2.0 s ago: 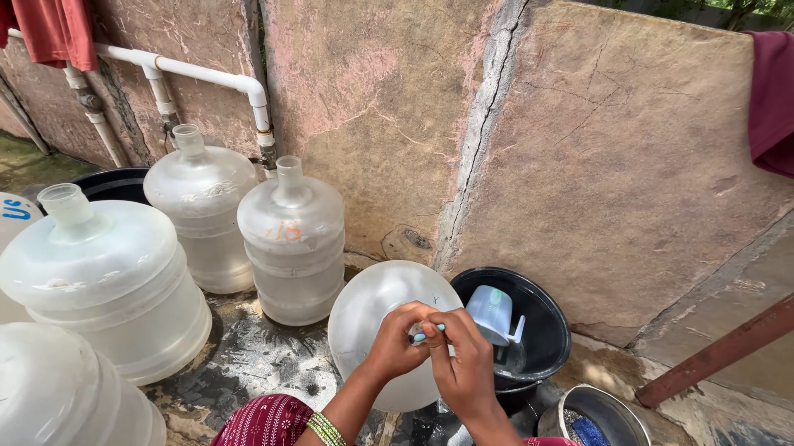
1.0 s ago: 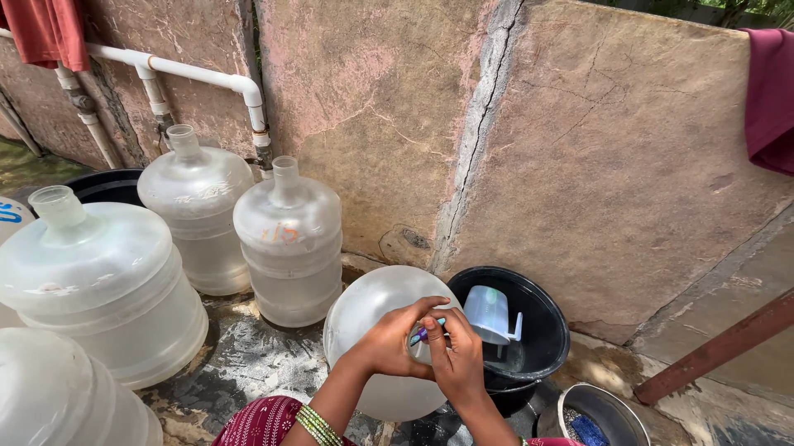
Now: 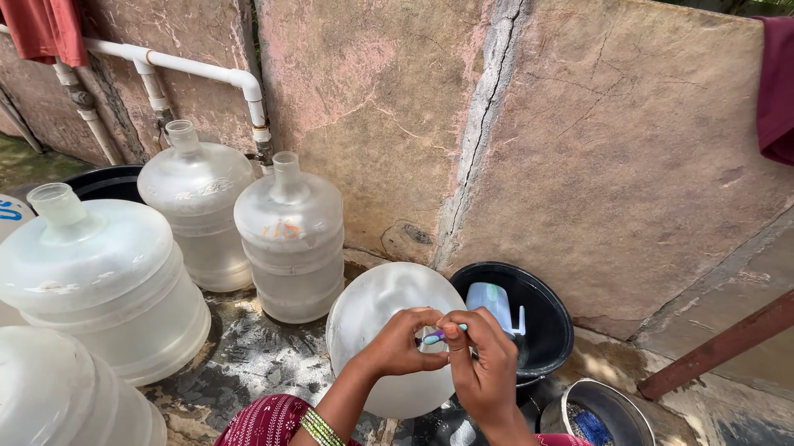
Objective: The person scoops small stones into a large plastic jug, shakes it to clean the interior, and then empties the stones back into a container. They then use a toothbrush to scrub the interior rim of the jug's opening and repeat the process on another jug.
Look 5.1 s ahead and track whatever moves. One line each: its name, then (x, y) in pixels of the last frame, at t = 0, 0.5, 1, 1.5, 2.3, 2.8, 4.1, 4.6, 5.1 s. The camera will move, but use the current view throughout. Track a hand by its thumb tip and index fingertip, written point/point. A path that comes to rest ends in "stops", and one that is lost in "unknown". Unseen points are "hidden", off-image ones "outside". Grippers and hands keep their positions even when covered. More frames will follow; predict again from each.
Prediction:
left hand: (448, 360)/(449, 332) (449, 358)/(450, 330) (449, 355)/(447, 333) (445, 331)/(443, 327) (443, 341)/(443, 331) (448, 346)/(442, 336) unknown
right hand: (444, 324)/(442, 324) (471, 313)/(460, 317) (450, 327)/(447, 328) (430, 321)/(429, 325) (433, 324)/(435, 326) (428, 331)/(432, 333) (403, 334)/(413, 338) (401, 336)/(413, 344) (401, 332)/(413, 336)

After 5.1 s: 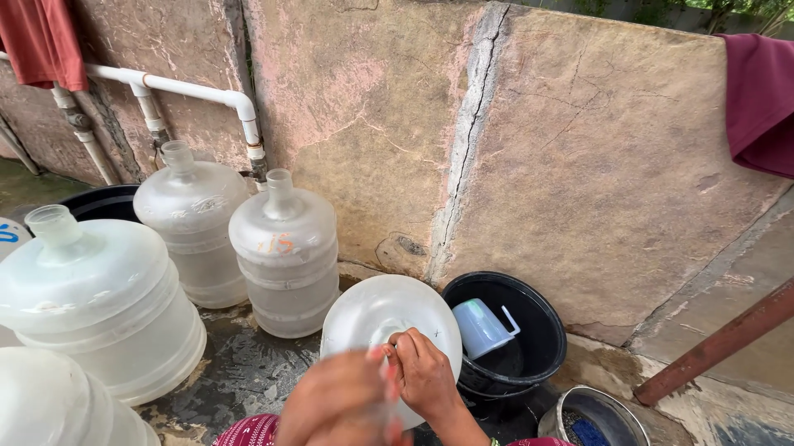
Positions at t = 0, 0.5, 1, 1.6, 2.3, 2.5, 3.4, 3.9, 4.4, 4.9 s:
purple and teal toothbrush: hidden hidden (423, 332) (410, 339) (425, 345) (408, 345) (407, 345) (410, 336) (410, 341) (417, 342)
left hand: outside/(411, 403) (427, 363)/(417, 313) (422, 343)/(411, 312) (431, 342)/(427, 323) (428, 349)/(420, 326) (430, 344)/(420, 331) (428, 345)/(416, 315) (420, 345)/(407, 310) (429, 345)/(420, 332) (433, 344)/(423, 326)
right hand: (384, 347)/(396, 351) (402, 333)/(407, 333) (437, 319)/(429, 315) (414, 328)/(407, 326) (438, 337)/(431, 336) (408, 337)/(408, 335) (406, 333)/(408, 333) (411, 324)/(408, 326) (408, 331)/(409, 334) (420, 337)/(417, 337)

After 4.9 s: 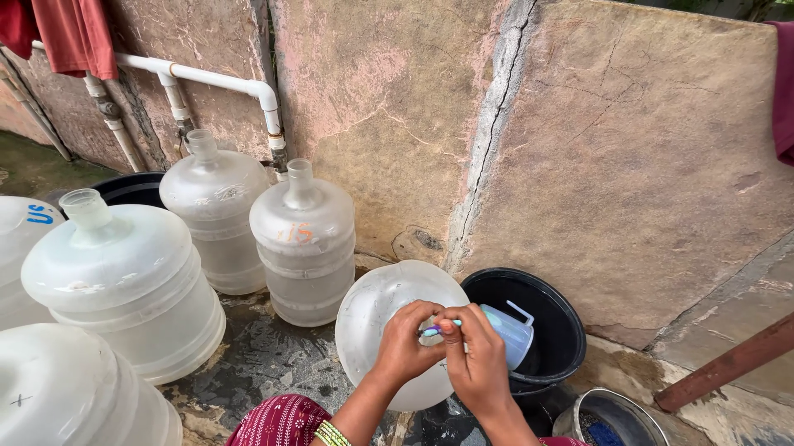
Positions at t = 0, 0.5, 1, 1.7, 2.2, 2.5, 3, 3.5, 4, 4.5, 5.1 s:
purple and teal toothbrush: (438, 328) (443, 329) (448, 334) (435, 335) (447, 334) (446, 339) (451, 334) (459, 329) (457, 332) (445, 334) (433, 341)
right hand: (442, 323)/(438, 323) (450, 320)/(446, 321) (459, 325)/(453, 327) (441, 326)/(438, 329) (468, 322)/(460, 324) (457, 334)/(451, 335) (470, 325)/(458, 326) (488, 319)/(472, 319) (490, 315)/(474, 321) (462, 320)/(452, 325) (438, 324)/(432, 335)

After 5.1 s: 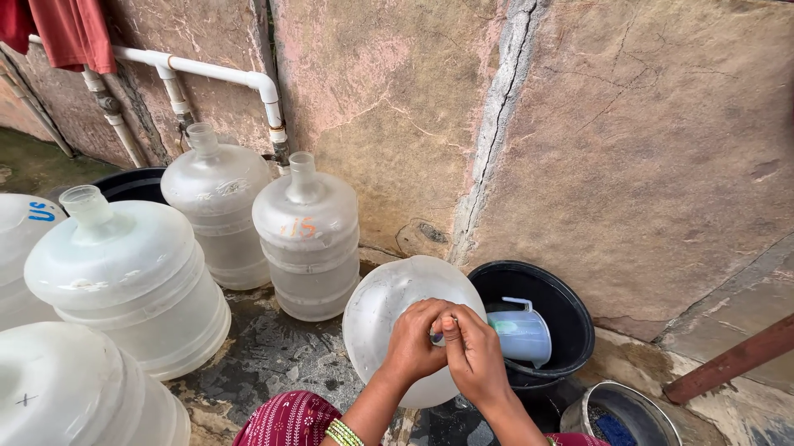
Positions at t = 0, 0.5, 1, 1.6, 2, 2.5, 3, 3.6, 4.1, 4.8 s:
purple and teal toothbrush: (440, 334) (441, 334) (445, 336) (449, 340) (456, 336) (458, 336) (456, 335) (438, 338) (437, 328) (440, 325)
left hand: (462, 334)/(457, 315) (463, 340)/(458, 320) (461, 341)/(455, 317) (458, 343)/(453, 315) (458, 343)/(450, 314) (455, 344)/(449, 315) (460, 347)/(453, 319) (458, 347)/(451, 317) (445, 345)/(438, 303) (449, 351)/(450, 315)
right hand: (445, 316)/(439, 328) (446, 315)/(443, 327) (461, 319)/(449, 329) (486, 328)/(469, 341) (490, 311)/(471, 330) (493, 313)/(474, 331) (495, 309)/(476, 327) (450, 310)/(445, 330) (436, 315)/(436, 329) (442, 320)/(444, 319)

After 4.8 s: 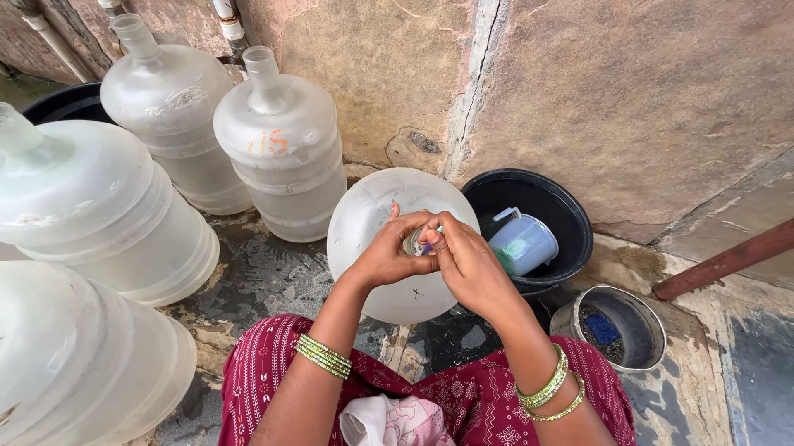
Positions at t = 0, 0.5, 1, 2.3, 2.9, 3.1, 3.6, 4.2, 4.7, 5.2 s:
purple and teal toothbrush: (432, 240) (431, 243) (426, 244) (443, 242) (430, 242) (452, 246) (442, 242) (432, 238) (458, 239) (448, 240)
left hand: (441, 266)/(443, 229) (447, 274)/(445, 234) (442, 273)/(443, 226) (445, 266)/(443, 234) (442, 266)/(441, 231) (444, 265)/(442, 231) (441, 252)/(433, 213) (437, 256)/(442, 205) (448, 278)/(449, 223) (445, 267)/(446, 225)
right hand: (433, 235)/(436, 234) (439, 227)/(433, 229) (429, 228)/(430, 235) (465, 220)/(457, 233) (433, 235)/(436, 240) (467, 235)/(466, 245) (432, 242)/(432, 240) (435, 228)/(431, 230) (465, 215)/(459, 228) (463, 216)/(456, 227)

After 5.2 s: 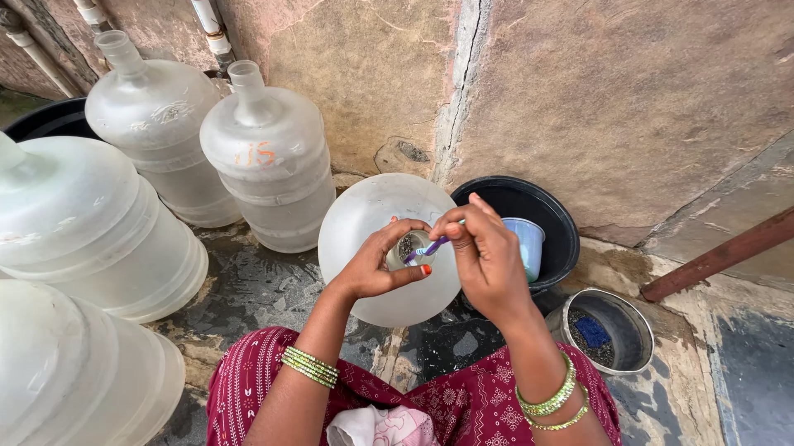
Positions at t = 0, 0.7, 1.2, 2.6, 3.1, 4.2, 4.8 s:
purple and teal toothbrush: (431, 248) (415, 256) hidden hidden (427, 233) hidden (424, 264)
left hand: (431, 274)/(431, 232) (429, 274)/(431, 232) (427, 276)/(433, 236) (434, 283)/(438, 250) (435, 278)/(438, 223) (423, 284)/(443, 241) (436, 291)/(448, 244)
right hand: (444, 224)/(438, 235) (423, 234)/(422, 246) (412, 243)/(414, 248) (408, 263)/(413, 257) (432, 216)/(427, 219) (403, 276)/(401, 272) (425, 259)/(429, 256)

